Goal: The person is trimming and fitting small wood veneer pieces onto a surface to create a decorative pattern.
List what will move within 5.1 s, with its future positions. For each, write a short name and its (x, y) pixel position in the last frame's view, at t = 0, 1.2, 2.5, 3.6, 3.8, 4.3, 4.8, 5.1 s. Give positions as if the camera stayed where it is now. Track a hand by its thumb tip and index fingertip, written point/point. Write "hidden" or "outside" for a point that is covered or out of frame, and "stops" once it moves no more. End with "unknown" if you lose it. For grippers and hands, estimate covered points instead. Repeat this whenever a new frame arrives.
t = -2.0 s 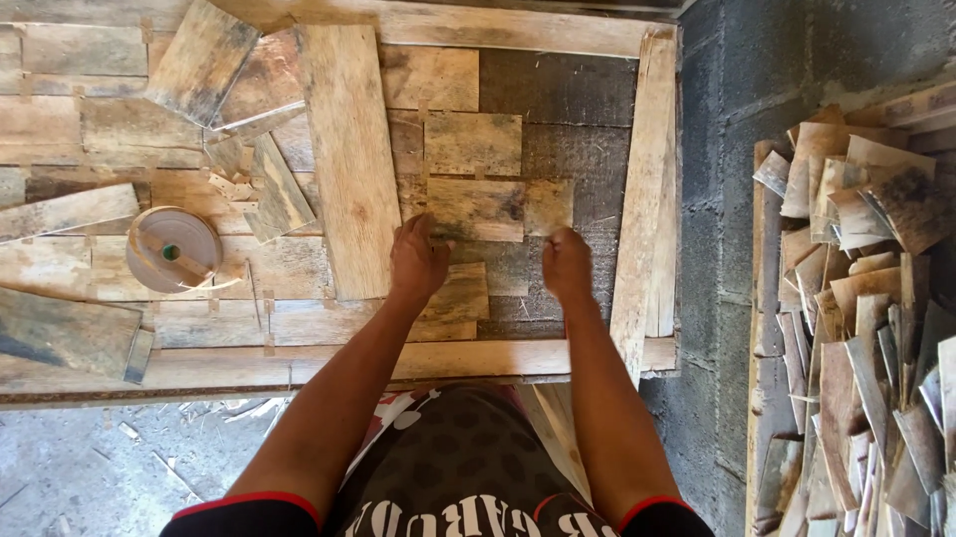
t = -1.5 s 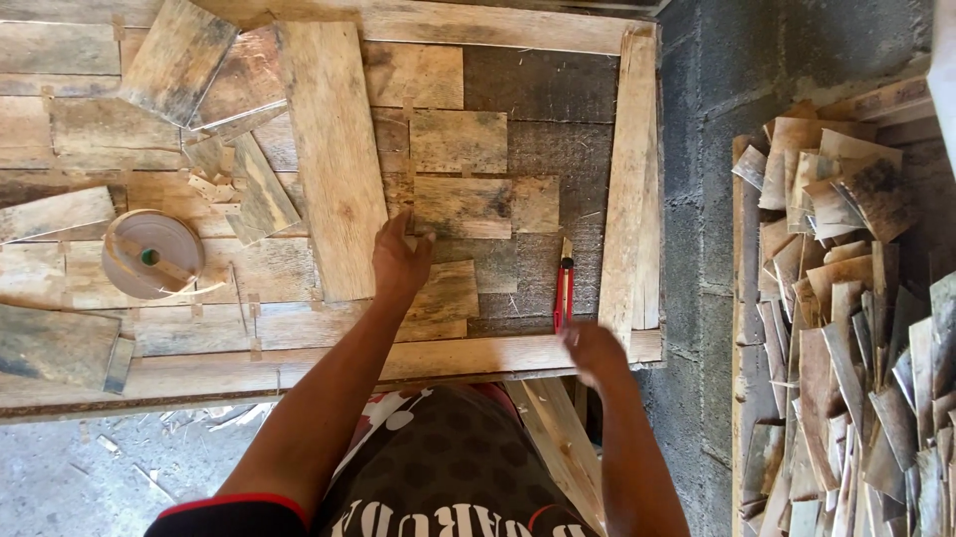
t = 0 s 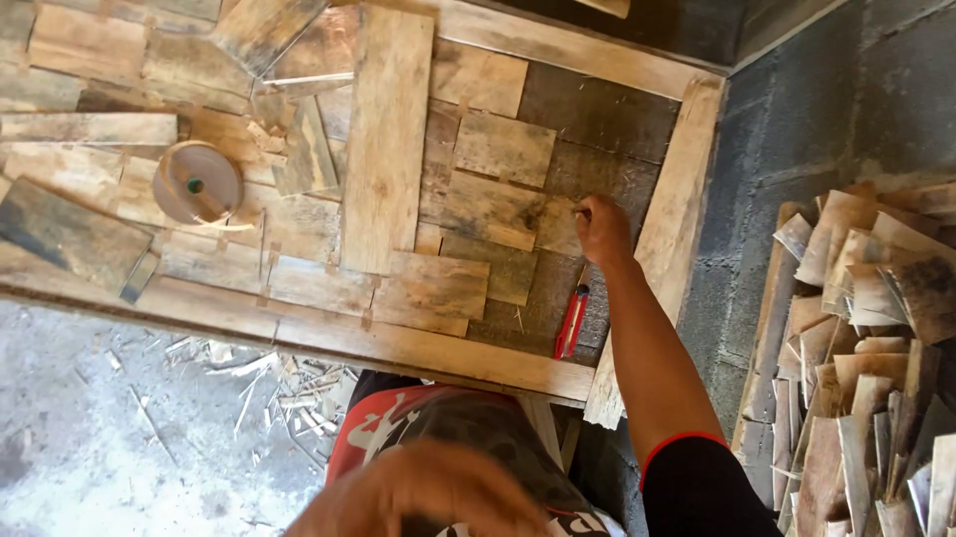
wide pale wooden board: (387, 140) (387, 140) (393, 136) (506, 205) (509, 202) (508, 198) stops
small stained rectangular veneer piece: (491, 210) (487, 215) (433, 281) (574, 276) (547, 250) (509, 201) (507, 190) (510, 191)
left hand: outside/(515, 513) (442, 231)/(426, 208) (360, 191)/(354, 186) (463, 246)/(467, 238) (469, 245)/(470, 236) (457, 230)/(464, 222) (468, 208)/(462, 178) (471, 200)/(475, 188)
right hand: (579, 216)/(583, 210) (524, 241)/(542, 232) (447, 315)/(468, 249) (563, 322)/(574, 312) (540, 293)/(552, 282) (512, 243)/(539, 215) (516, 231)/(538, 200) (517, 229)/(538, 199)

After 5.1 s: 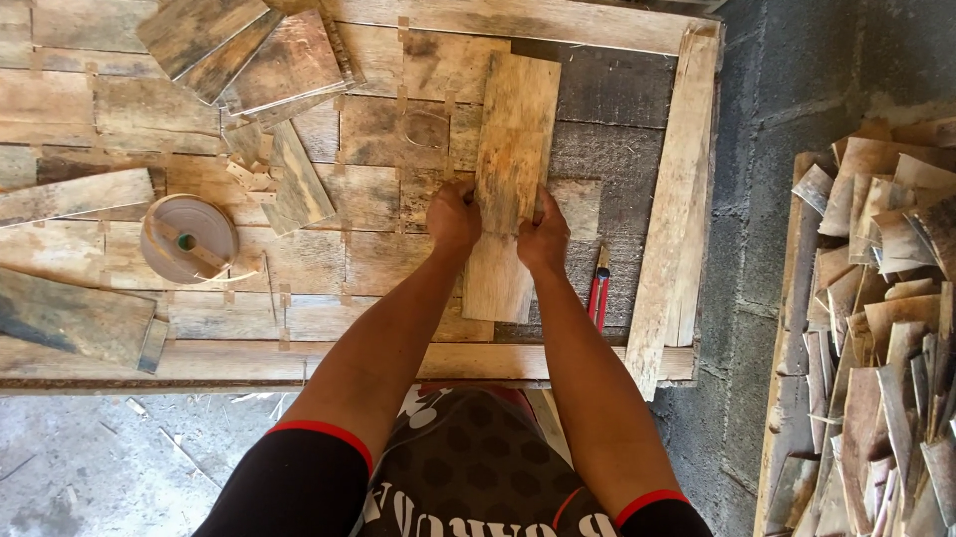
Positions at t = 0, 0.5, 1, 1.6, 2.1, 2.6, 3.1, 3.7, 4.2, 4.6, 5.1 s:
long narrow wooden strip: (671, 213) (671, 213) (671, 213) (671, 213) (671, 213) (671, 213) (671, 213) (669, 210) (559, 213) (523, 188) (519, 189)
left hand: (471, 201)/(473, 187) (472, 201)/(470, 185) (468, 200)/(471, 191) (470, 198)/(472, 191) (466, 194)/(469, 194) (495, 216)/(500, 209) (496, 212)/(503, 201) (485, 217)/(507, 196) (472, 216)/(503, 198) (481, 208)/(501, 167) (482, 207)/(500, 178)
right hand: (525, 222)/(541, 185) (525, 220)/(540, 184) (516, 235)/(534, 201) (519, 239)/(532, 200) (521, 237)/(532, 199) (520, 237)/(532, 200) (626, 305)/(685, 291) (632, 332)/(685, 311) (534, 340)/(578, 316) (489, 316)/(535, 282) (483, 308)/(532, 277)

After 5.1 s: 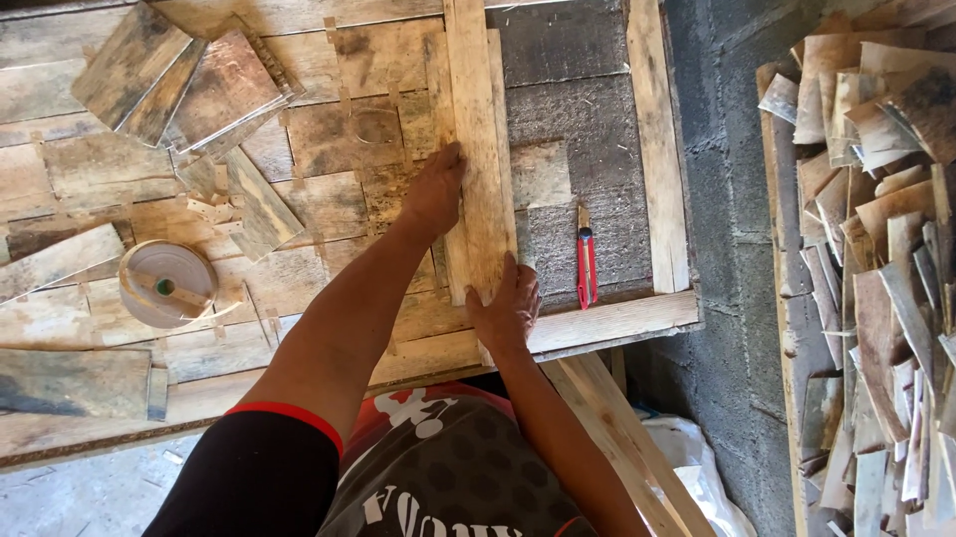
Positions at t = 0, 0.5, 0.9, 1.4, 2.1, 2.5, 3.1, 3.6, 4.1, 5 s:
right hand: (470, 292)/(513, 252) (468, 274)/(508, 236) (466, 251)/(508, 211) (468, 244)/(506, 209) (466, 243)/(508, 206) (467, 244)/(508, 207) (465, 243)/(508, 207) (466, 241)/(509, 208) (466, 242)/(507, 207) (484, 251)/(511, 217)

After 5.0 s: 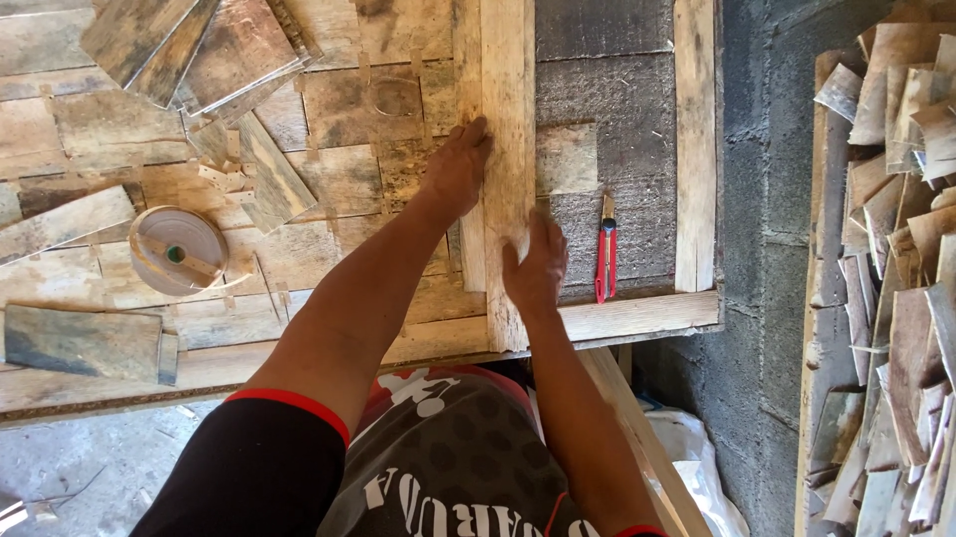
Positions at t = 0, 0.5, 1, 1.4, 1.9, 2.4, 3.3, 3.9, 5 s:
right hand: (502, 239)/(533, 205) (481, 272)/(526, 234) stops

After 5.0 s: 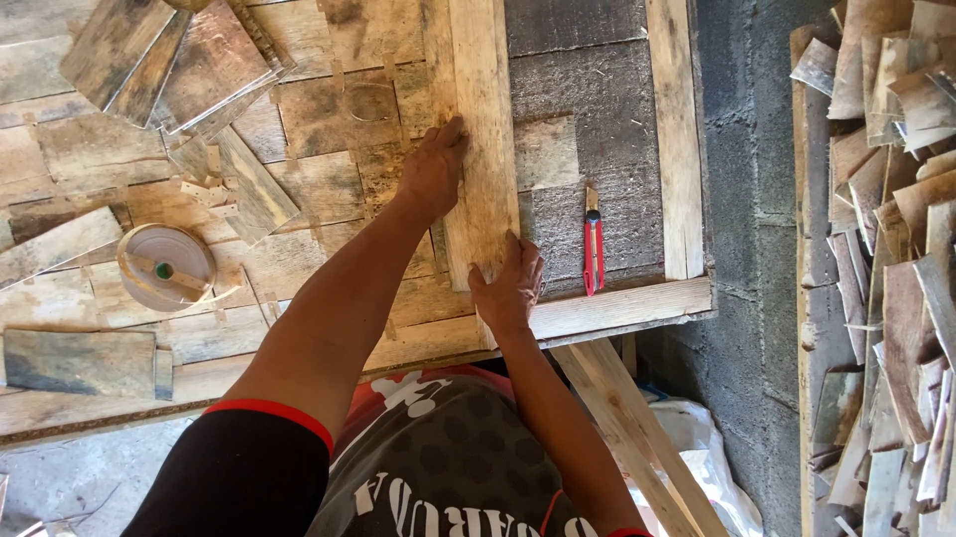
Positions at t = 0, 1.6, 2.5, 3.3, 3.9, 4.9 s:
red utility knife: (593, 242) (593, 242) (593, 242) (595, 229) (523, 173) (514, 175)
left hand: (445, 176)/(463, 134) (466, 191)/(461, 131) (473, 200)/(458, 133) (467, 181)/(460, 142) (452, 164)/(451, 148) (447, 159)/(462, 137)
right hand: (472, 270)/(513, 230) (674, 249)/(724, 238) (678, 271)/(695, 246) (589, 245)/(604, 243) (481, 214)/(507, 168) (460, 225)/(504, 172)

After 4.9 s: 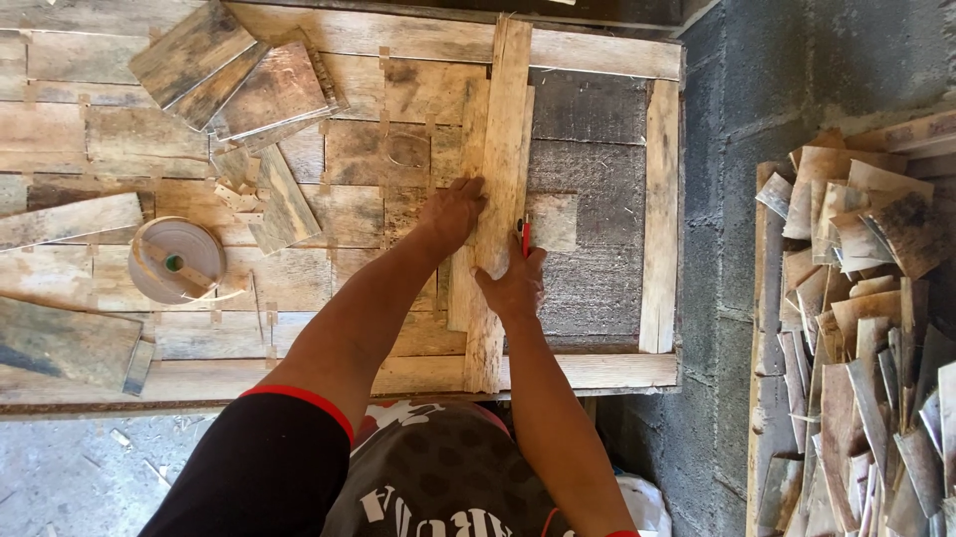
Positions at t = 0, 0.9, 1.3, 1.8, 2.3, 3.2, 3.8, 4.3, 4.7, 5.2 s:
red utility knife: (526, 237) (526, 237) (527, 238) (526, 239) (525, 238) (523, 232) (524, 232) (541, 193) (526, 127) (524, 124)
left hand: (469, 214)/(484, 197) (463, 219)/(485, 196) (466, 219)/(487, 194) (468, 219)/(486, 195) (484, 225)/(484, 201) (493, 174)/(506, 122) (495, 206)/(505, 119) (492, 205)/(511, 119) (491, 202)/(513, 123) (492, 204)/(515, 127)
right hand: (471, 272)/(517, 233) (473, 274)/(517, 233) (473, 273)/(516, 233) (473, 273)/(517, 232) (473, 273)/(515, 234) (473, 267)/(515, 229) (474, 265)/(516, 230) (525, 225)/(530, 191) (515, 147)/(534, 113) (524, 129)/(528, 127)

